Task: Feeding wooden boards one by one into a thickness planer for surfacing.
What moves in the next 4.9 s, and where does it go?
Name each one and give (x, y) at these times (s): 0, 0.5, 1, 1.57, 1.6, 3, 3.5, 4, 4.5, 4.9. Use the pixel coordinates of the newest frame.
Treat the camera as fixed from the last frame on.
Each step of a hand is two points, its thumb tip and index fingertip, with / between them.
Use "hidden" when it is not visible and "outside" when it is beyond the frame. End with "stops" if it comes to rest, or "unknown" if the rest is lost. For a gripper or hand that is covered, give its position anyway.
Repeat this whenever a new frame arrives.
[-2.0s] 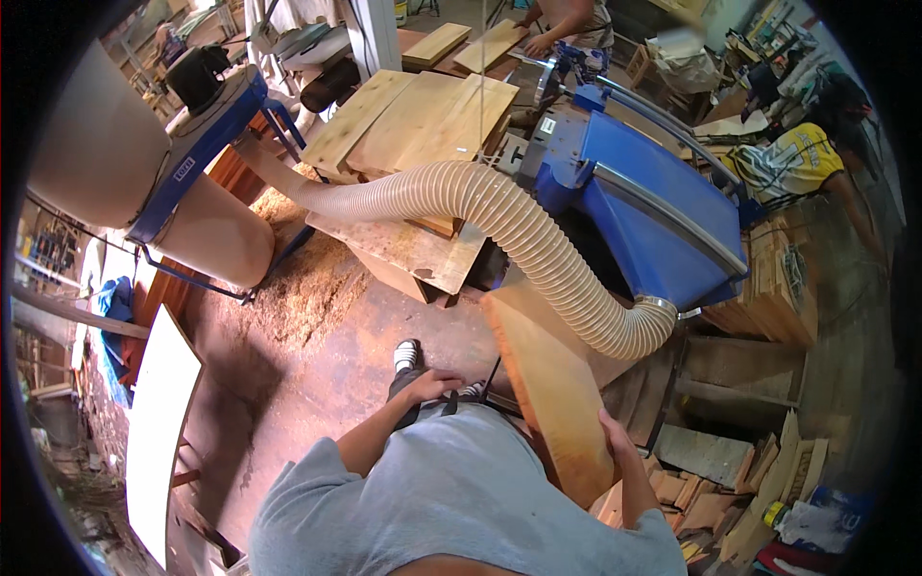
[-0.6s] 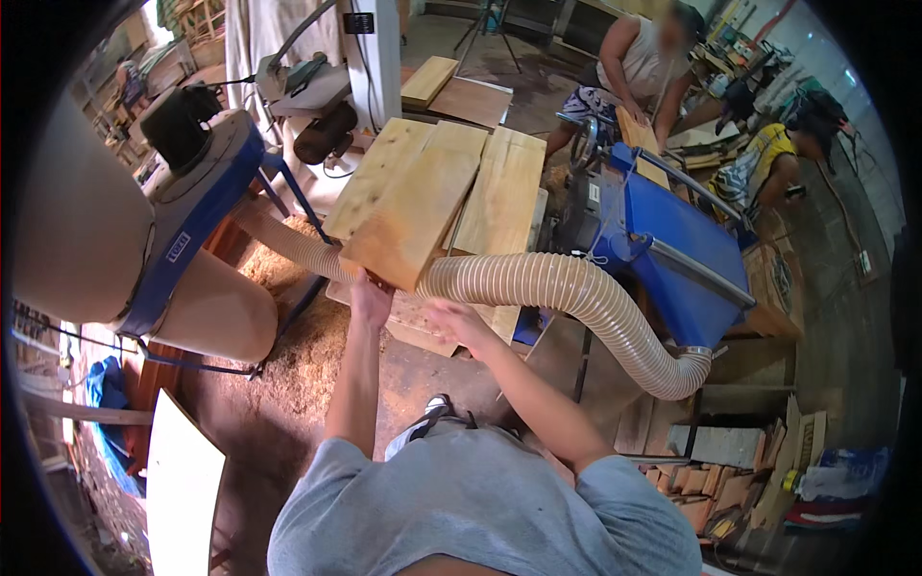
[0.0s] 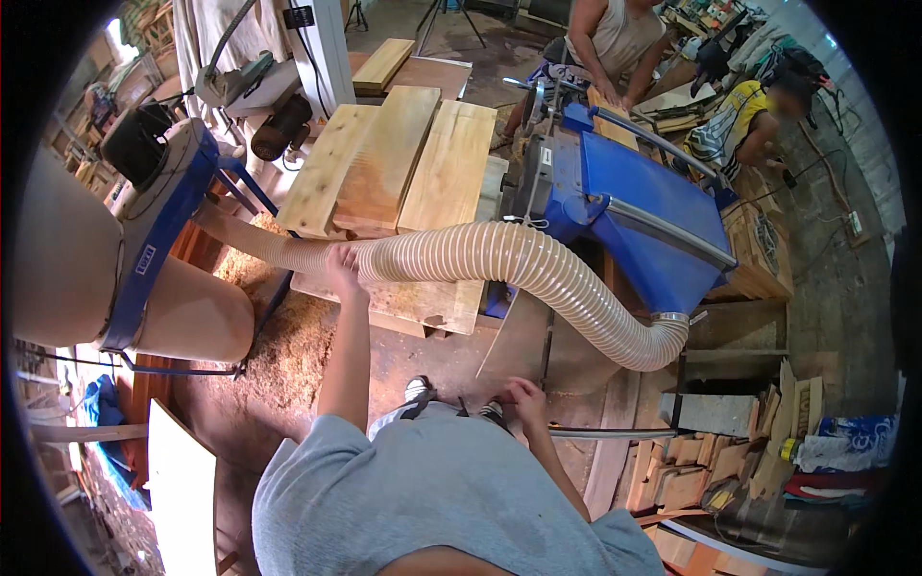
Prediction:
light tan wooden board: (612, 124) (612, 124) (612, 124) (612, 124) (612, 124) (604, 309) (595, 349) (610, 369) (590, 433) (515, 411)
left hand: (334, 251)/(341, 245) (455, 401)/(451, 400) (460, 421)/(459, 420) (461, 421)/(456, 419) (461, 420)/(456, 418) (454, 413)/(452, 412) (454, 419)/(454, 417) (454, 421)/(455, 419) (565, 428)/(571, 429) (464, 433)/(479, 420)
right hand: (511, 384)/(509, 378) (610, 371)/(601, 370) (655, 326)/(645, 315) (639, 344)/(631, 341) (636, 345)/(631, 342) (638, 351)/(630, 349) (632, 356)/(629, 356) (644, 381)/(635, 387) (639, 444)/(629, 451) (598, 411)/(600, 399)

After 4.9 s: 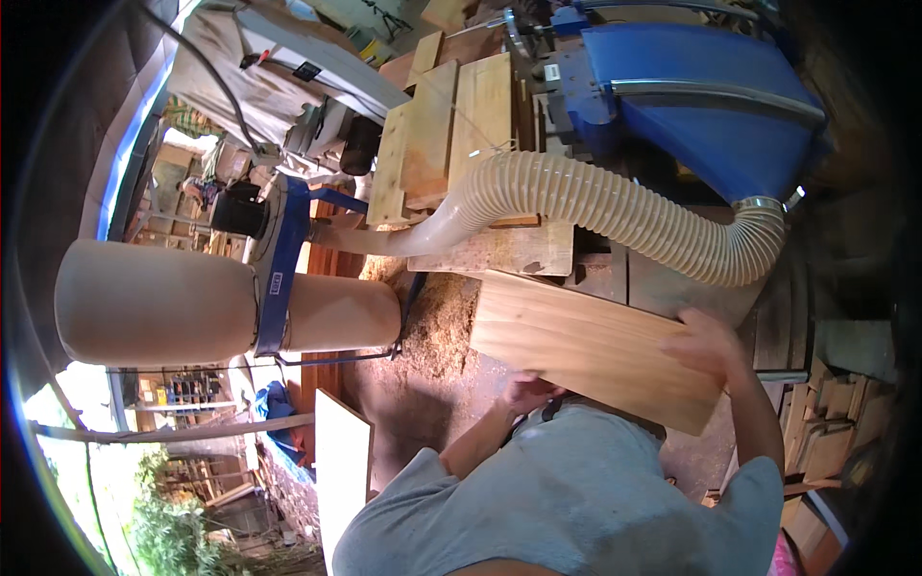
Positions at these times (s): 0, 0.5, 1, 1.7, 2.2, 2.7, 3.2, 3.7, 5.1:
light tan wooden board: (594, 350) (438, 304) (383, 235) (388, 151) stops
pale yellow wooden board: (416, 54) (416, 54) (416, 54) (416, 54) (416, 54) (416, 54) (416, 54) (710, 218) (700, 351)
left hand: (531, 375)/(556, 362) (391, 330)/(404, 315) (346, 306)/(360, 286) (400, 260)/(413, 248) (491, 343)/(492, 349) (614, 334)/(616, 328) (625, 361)/(621, 351) (611, 354)/(607, 347) (627, 363)/(637, 359)
right hand: (667, 345)/(680, 330) (454, 314)/(459, 306) (376, 269)/(385, 270) (584, 344)/(586, 345) (671, 348)/(669, 348) (762, 286)/(757, 286) (760, 248)/(767, 242) (752, 215)/(753, 214) (758, 360)/(742, 363)

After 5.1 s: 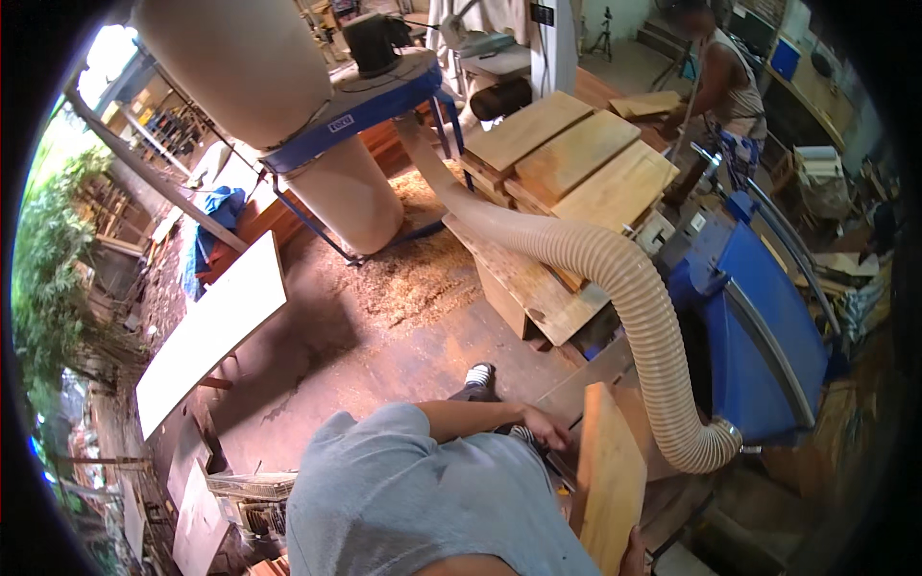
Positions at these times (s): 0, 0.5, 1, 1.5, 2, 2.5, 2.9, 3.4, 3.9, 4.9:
pale yellow wooden board: (608, 482) (540, 295) (555, 187) (615, 173) (625, 183) stops
yellowish wooden board with brown edge: (645, 104) (645, 104) (645, 104) (645, 104) (645, 104) (645, 104) (645, 104) (645, 104) (645, 104) (685, 407)
left hand: (557, 447)/(562, 450) (479, 258)/(502, 262) (484, 179)/(516, 185) (561, 174)/(567, 183) (579, 203)/(564, 186) (619, 219)/(611, 181) (605, 216)/(587, 181) (630, 221)/(641, 215) (625, 196)/(628, 181) (445, 400)/(443, 405)
right hand: (639, 521)/(624, 514) (592, 354)/(588, 348) (575, 199)/(569, 203) (573, 262)/(570, 256) (575, 383)/(571, 376) (558, 474)/(557, 470) (568, 463)/(569, 459) (577, 468)/(578, 466) (634, 489)/(634, 488) (687, 451)/(684, 456)

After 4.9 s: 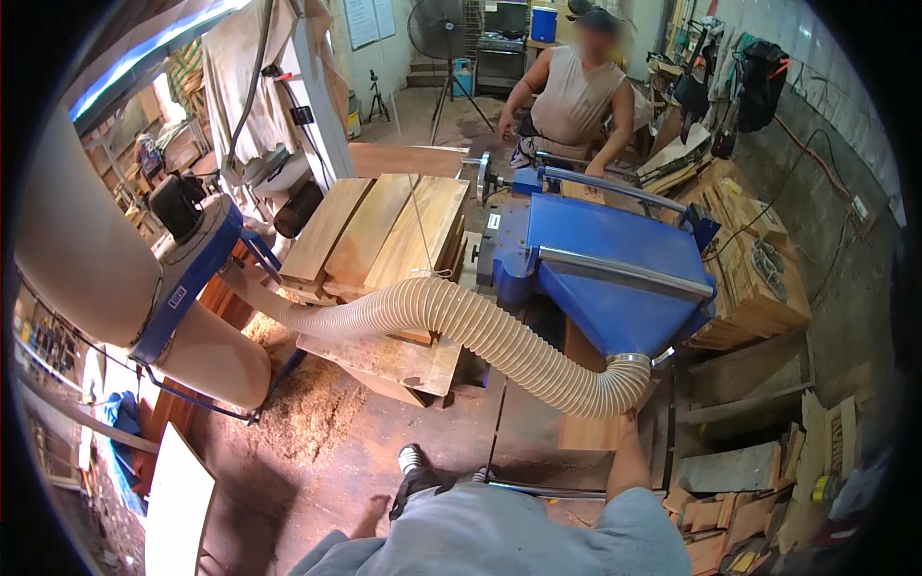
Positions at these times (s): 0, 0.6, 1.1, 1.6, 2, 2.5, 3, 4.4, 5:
yellowish wooden board with brown edge: (591, 367) (590, 405) (607, 458) (530, 473) (455, 426) (368, 318) (328, 310) (358, 227) (359, 228)
left hand: (386, 495)/(388, 499) (394, 489)/(395, 490) (418, 467)/(418, 467) (464, 484)/(472, 477) (383, 461)/(401, 442) (289, 312)/(305, 297) (278, 326)/(292, 318) (301, 255)/(327, 249) (346, 431)/(347, 435)
right hand: (620, 398)/(622, 402) (618, 414)/(621, 420) (646, 458)/(628, 461) (611, 470)/(611, 481) (543, 409)/(558, 410) (400, 337)/(403, 342) (327, 319)/(338, 325) (409, 400)/(408, 402) (500, 428)/(518, 424)

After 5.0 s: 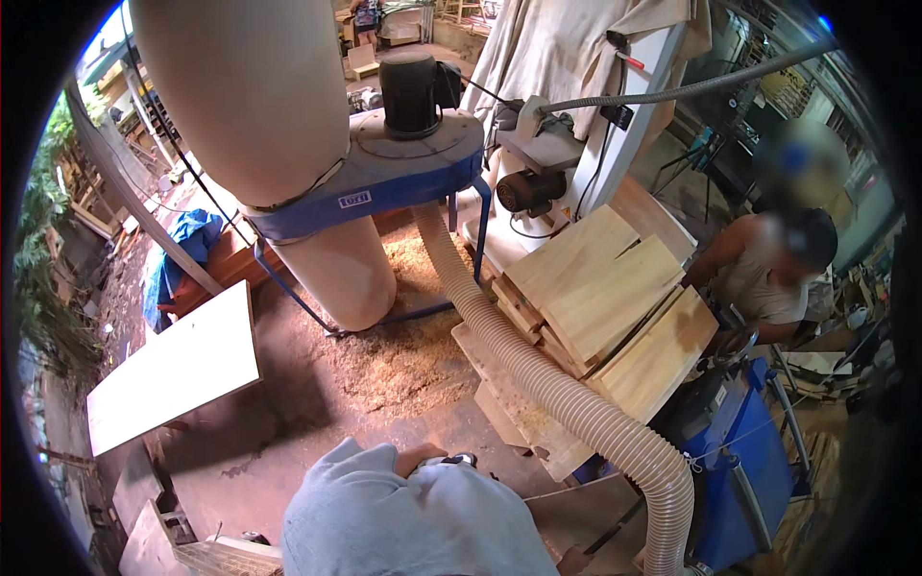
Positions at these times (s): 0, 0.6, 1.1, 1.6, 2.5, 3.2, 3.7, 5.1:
left hand: (449, 452)/(443, 450) (532, 482)/(529, 480) (565, 523)/(561, 523) (563, 542)/(564, 541) (556, 543)/(559, 542) (524, 532)/(516, 531) (474, 538)/(462, 531) outside/(453, 565)
right hand: (588, 550)/(601, 554) (559, 495)/(555, 495) (579, 530)/(566, 522) (571, 558)/(569, 540) (569, 565)/(567, 546) (573, 558)/(586, 544) (564, 551)/(579, 543) (559, 549)/(564, 543)

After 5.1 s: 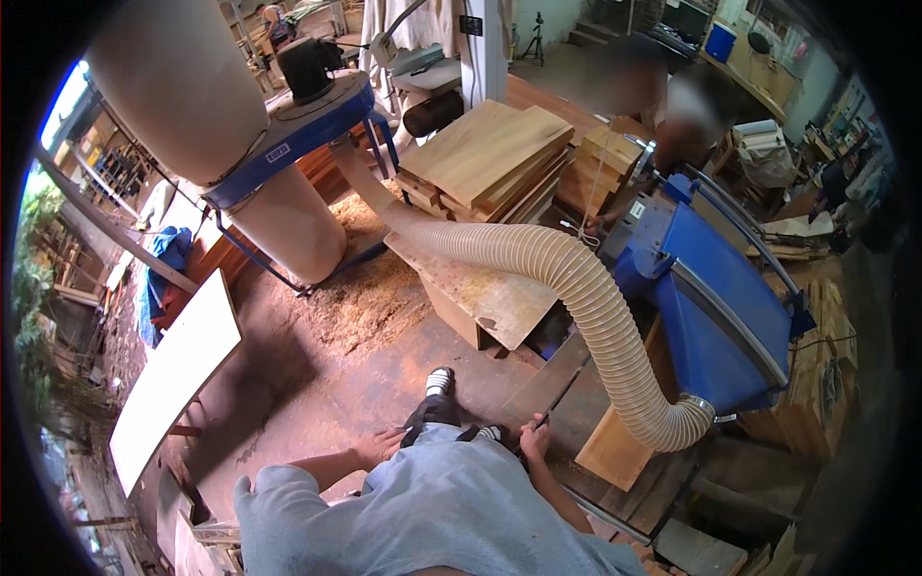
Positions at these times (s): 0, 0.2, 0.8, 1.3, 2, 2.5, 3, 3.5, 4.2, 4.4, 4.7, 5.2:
left hand: (399, 462)/(410, 442) (400, 460)/(409, 443) (399, 461)/(409, 442) (399, 463)/(412, 442) (399, 459)/(410, 441) (401, 462)/(409, 444) (386, 472)/(391, 453) (336, 486)/(342, 460) (310, 507)/(307, 470) (305, 513)/(298, 472) (295, 519)/(288, 492) (302, 515)/(297, 487)
right hand: (534, 424)/(539, 417) (535, 423)/(540, 417) (533, 421)/(535, 418) (532, 421)/(536, 417) (531, 422)/(536, 417) (536, 419)/(539, 414) (542, 417)/(543, 412) (540, 430)/(551, 432) (514, 450)/(539, 441) (511, 452)/(537, 443) (512, 452)/(540, 443) (516, 453)/(548, 440)

